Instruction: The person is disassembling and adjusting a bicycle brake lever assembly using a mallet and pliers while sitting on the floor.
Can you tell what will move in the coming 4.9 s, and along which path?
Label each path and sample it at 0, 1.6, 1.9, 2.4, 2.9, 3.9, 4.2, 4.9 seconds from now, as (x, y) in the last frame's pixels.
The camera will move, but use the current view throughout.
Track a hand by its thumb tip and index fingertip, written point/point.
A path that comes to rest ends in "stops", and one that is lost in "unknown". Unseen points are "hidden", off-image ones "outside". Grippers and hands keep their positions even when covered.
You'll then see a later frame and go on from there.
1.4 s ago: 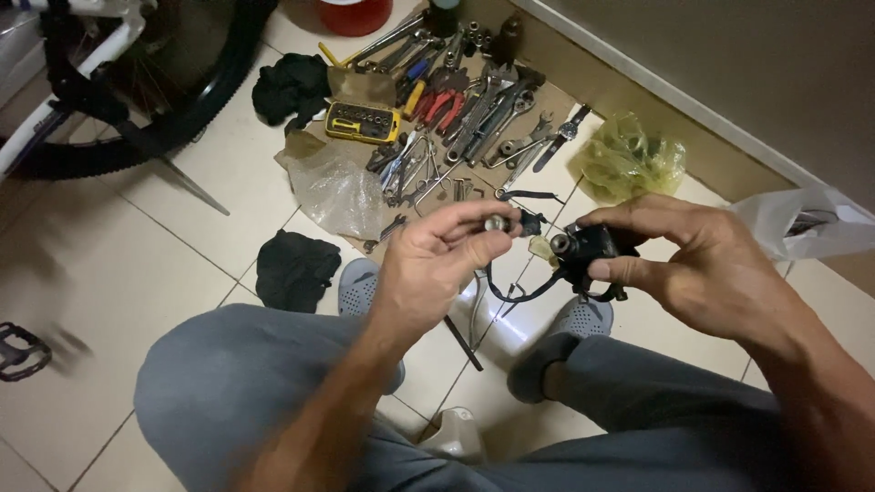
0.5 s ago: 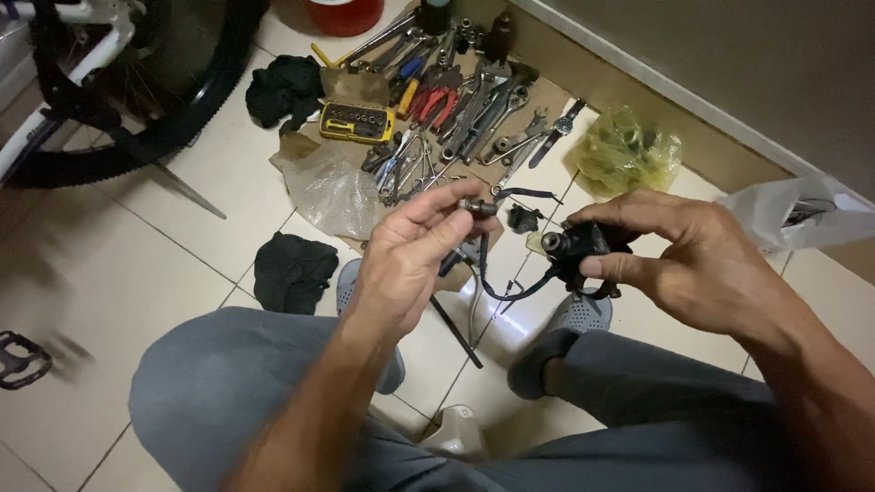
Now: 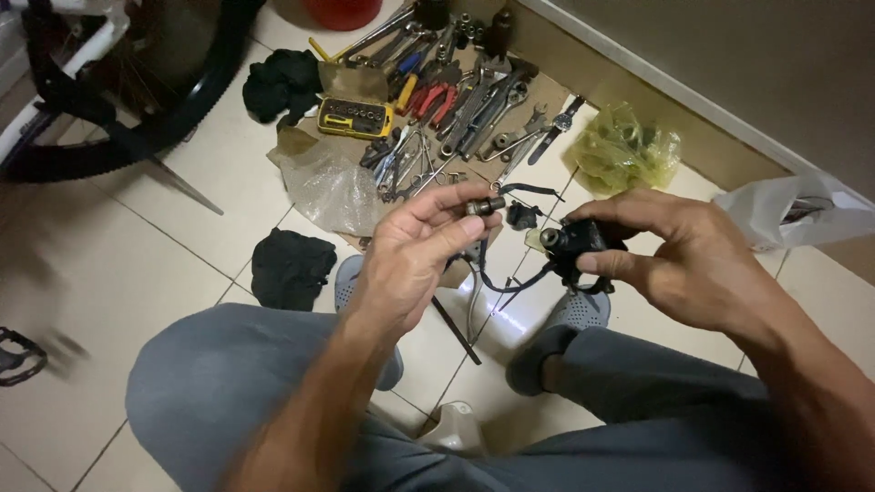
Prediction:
small metal brake piston: (484, 206) (457, 259) (470, 254) (413, 222) (354, 189) hidden hidden hidden
black brake lever housing with cable: (577, 249) (495, 294) (493, 298) stops
black cloth rag: (291, 268) (291, 268) (291, 268) (291, 268) (260, 244) (445, 266) (519, 283) (551, 268)
left hand: (481, 226)/(488, 189) (444, 265)/(456, 255) (451, 256)/(471, 244) unknown
right hand: (585, 269)/(571, 221) (485, 299)/(501, 296) (439, 246)/(448, 246) (314, 264)/(320, 242) (282, 228)/(287, 228) (510, 197)/(494, 166) (575, 247)/(576, 215) (594, 238)/(611, 237)

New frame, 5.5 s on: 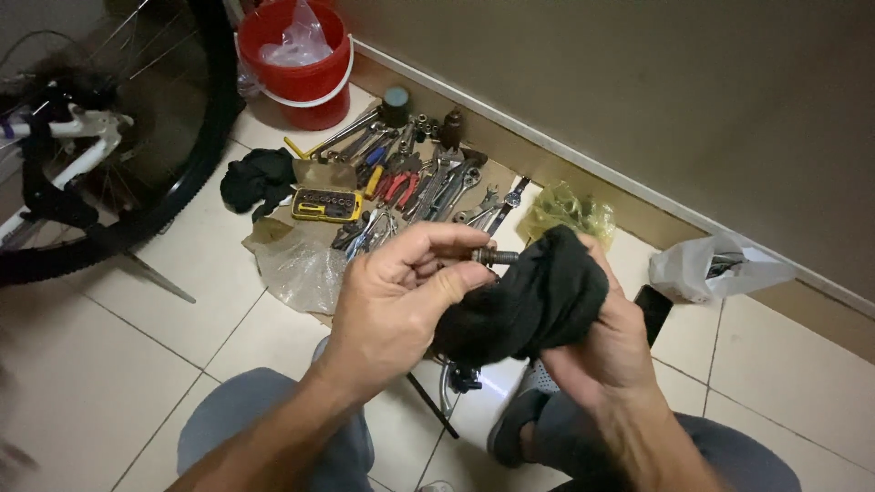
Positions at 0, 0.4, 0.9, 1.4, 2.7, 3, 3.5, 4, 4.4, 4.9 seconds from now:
small metal brake piston: (494, 257) (500, 262) (494, 277) (488, 291) (500, 248) (479, 269) (474, 298) (481, 299) hidden hidden
black cloth rag: (526, 303) (502, 344) (508, 347) (493, 364) (497, 365) (482, 356) (464, 347) (469, 345) (470, 344) (476, 353)
left hand: (484, 275)/(488, 240) (488, 276)/(496, 253) (499, 296)/(512, 279) (487, 297)/(498, 292) (503, 265)/(503, 229) (478, 272)/(479, 250) (471, 301)/(467, 285) (466, 302)/(467, 285) (463, 305)/(462, 292) (470, 312)/(466, 331)
right hand: (564, 270)/(565, 252) (540, 277)/(539, 249) (529, 289)/(530, 280) (506, 319)/(512, 298) (500, 268)/(501, 262) (507, 279)/(503, 280) (489, 295)/(483, 294) (487, 308)/(486, 293) (479, 312)/(480, 290) (481, 324)/(479, 308)

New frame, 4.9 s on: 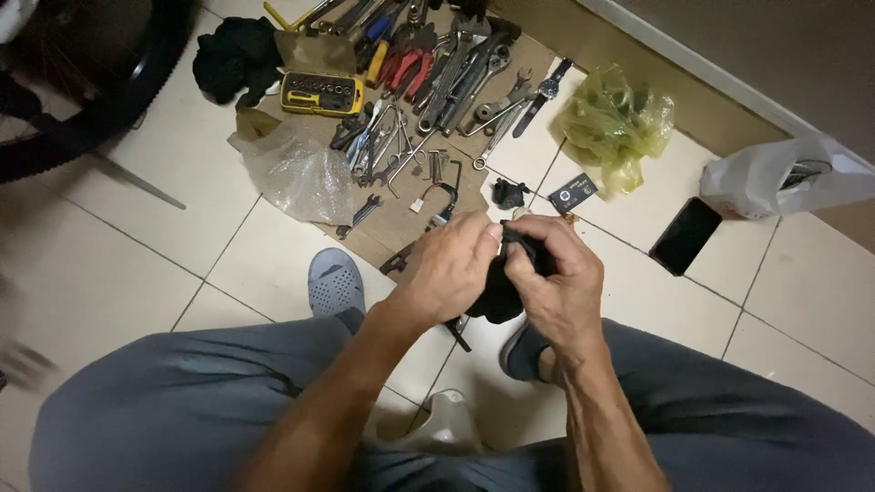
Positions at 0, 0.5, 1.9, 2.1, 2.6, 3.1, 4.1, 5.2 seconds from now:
small metal brake piston: hidden hidden hidden (505, 240) (506, 227) (508, 240) (448, 246) (382, 202)
black cloth rag: (503, 280) (502, 299) (503, 310) (507, 299) (505, 292) (509, 291) (491, 294) (456, 292)
left hand: (497, 230)/(489, 251) (502, 251)/(493, 261) (505, 245)/(489, 270) (499, 238)/(490, 251) (497, 233)/(495, 229) (505, 245)/(501, 243) (443, 248)/(444, 239) (371, 204)/(379, 205)
right hand: (510, 245)/(509, 225) (513, 245)/(516, 234) (512, 254)/(514, 244) (541, 238)/(544, 222) (535, 231)/(535, 207) (533, 235)/(529, 222) (524, 240)/(525, 229) (368, 161)/(377, 170)

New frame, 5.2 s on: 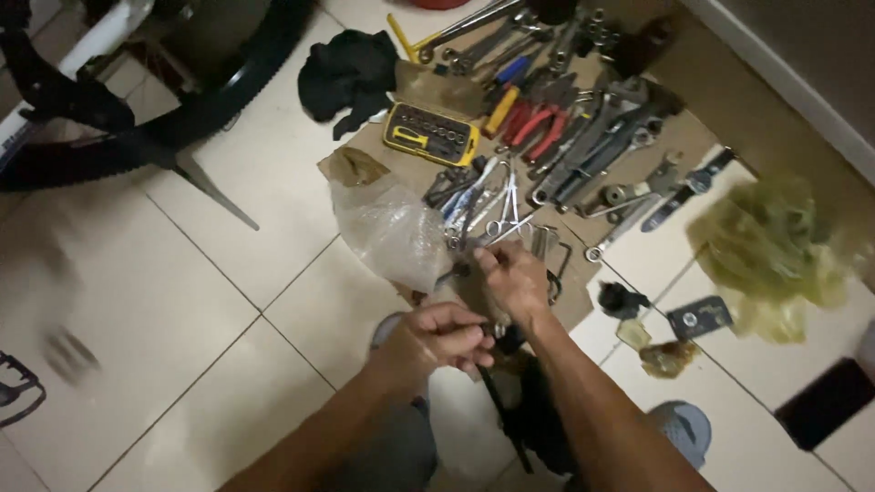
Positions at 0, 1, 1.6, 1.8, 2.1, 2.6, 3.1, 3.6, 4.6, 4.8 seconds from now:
small metal brake piston: (495, 331) (453, 346) (453, 330) (435, 295) (427, 245) (535, 348) outside outside outside outside
clear plastic bag: (390, 230) (350, 238) stops
blue and white toothbrush: (470, 195) (470, 195) (460, 199) (456, 194) (475, 242) (609, 420) outside outside outside outside
left hand: (482, 334)/(488, 328) (440, 345)/(448, 335) (442, 332)/(447, 324) (428, 302)/(429, 298) (418, 262)/(427, 249) (517, 368)/(522, 352) outside outside outside outside
right hand: (477, 248)/(481, 254) (364, 253)/(364, 254) (448, 199)/(463, 212) (450, 199)/(456, 205) (471, 258)/(473, 254) (610, 482)/(609, 428) outside outside outside outside

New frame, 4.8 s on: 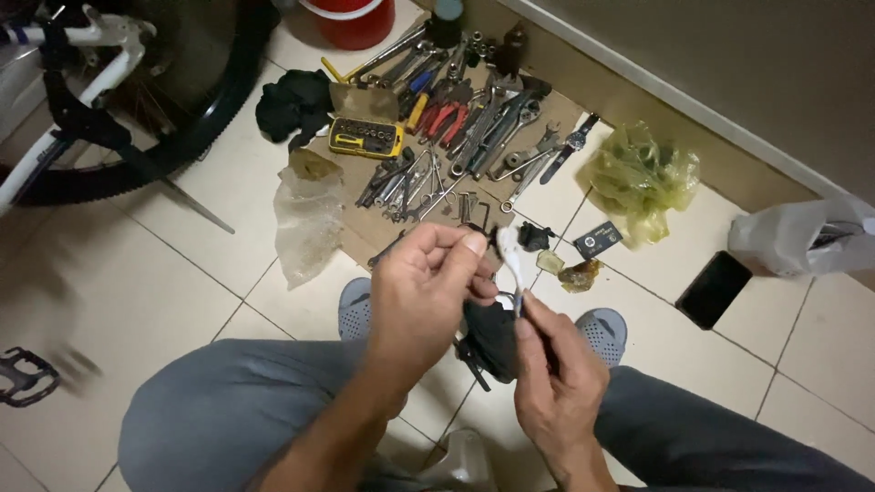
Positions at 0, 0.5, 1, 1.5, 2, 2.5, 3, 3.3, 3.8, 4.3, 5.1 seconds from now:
small metal brake piston: (488, 239) (476, 235) (484, 234) (492, 243) (497, 244) (500, 245) (493, 238) (494, 243) (502, 248) (499, 243) (502, 256)
blue and white toothbrush: (520, 294) (518, 293) (528, 302) (539, 285) (524, 284) (541, 278) (529, 298) (523, 287) (554, 278) (533, 302) (528, 298)
left hand: (475, 239)/(483, 246) (474, 238)/(478, 258) (469, 233)/(475, 259) (478, 249)/(483, 247) (486, 253)/(489, 247) (489, 259)/(491, 248) (480, 246)/(482, 239) (485, 255)/(487, 251) (489, 264)/(494, 254) (484, 256)/(489, 243) (490, 266)/(494, 259)
right hand: (523, 327)/(526, 294) (524, 326)/(527, 295) (529, 334)/(534, 302) (539, 323)/(545, 291) (527, 326)/(532, 293) (540, 320)/(545, 286) (530, 338)/(531, 308) (528, 326)/(532, 294) (552, 321)/(556, 289) (538, 339)/(539, 309) (529, 333)/(534, 303)

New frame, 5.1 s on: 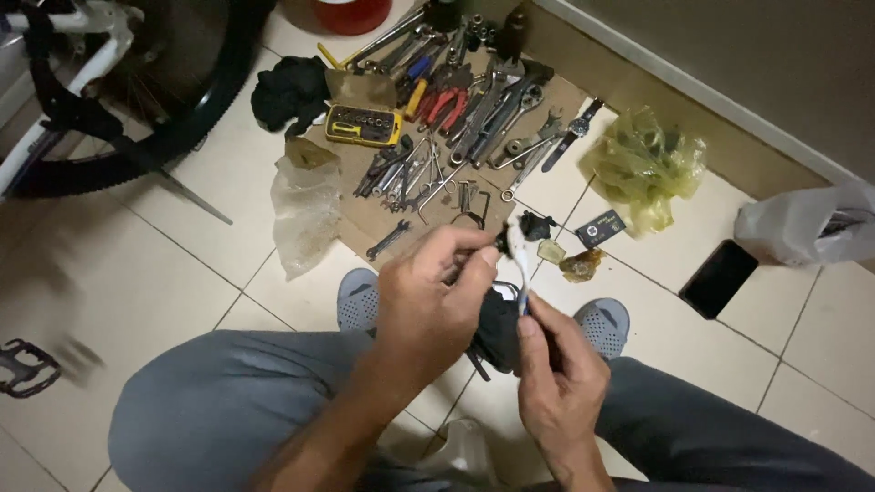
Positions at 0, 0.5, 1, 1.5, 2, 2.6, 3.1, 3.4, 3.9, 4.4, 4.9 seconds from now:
small metal brake piston: (498, 245) (493, 231) (498, 247) (485, 231) (476, 221) (479, 237) (496, 249) (480, 241) (482, 235) (482, 240) (491, 253)
left hand: (485, 255)/(490, 248) (477, 247)/(479, 234) (486, 256)/(489, 250) (471, 247)/(481, 232) (461, 232)/(468, 221) (469, 241)/(479, 227) (477, 246)/(490, 236) (465, 239)/(477, 230) (469, 233)/(472, 248) (470, 239)/(480, 253) (477, 243)/(490, 272)
right hand: (526, 324)/(532, 293) (533, 325)/(535, 294) (527, 322)/(531, 290) (532, 330)/(536, 298) (528, 333)/(532, 302) (521, 332)/(519, 300) (524, 325)/(523, 290) (538, 327)/(540, 295) (518, 329)/(513, 298) (515, 333)/(507, 303) (521, 328)/(509, 304)

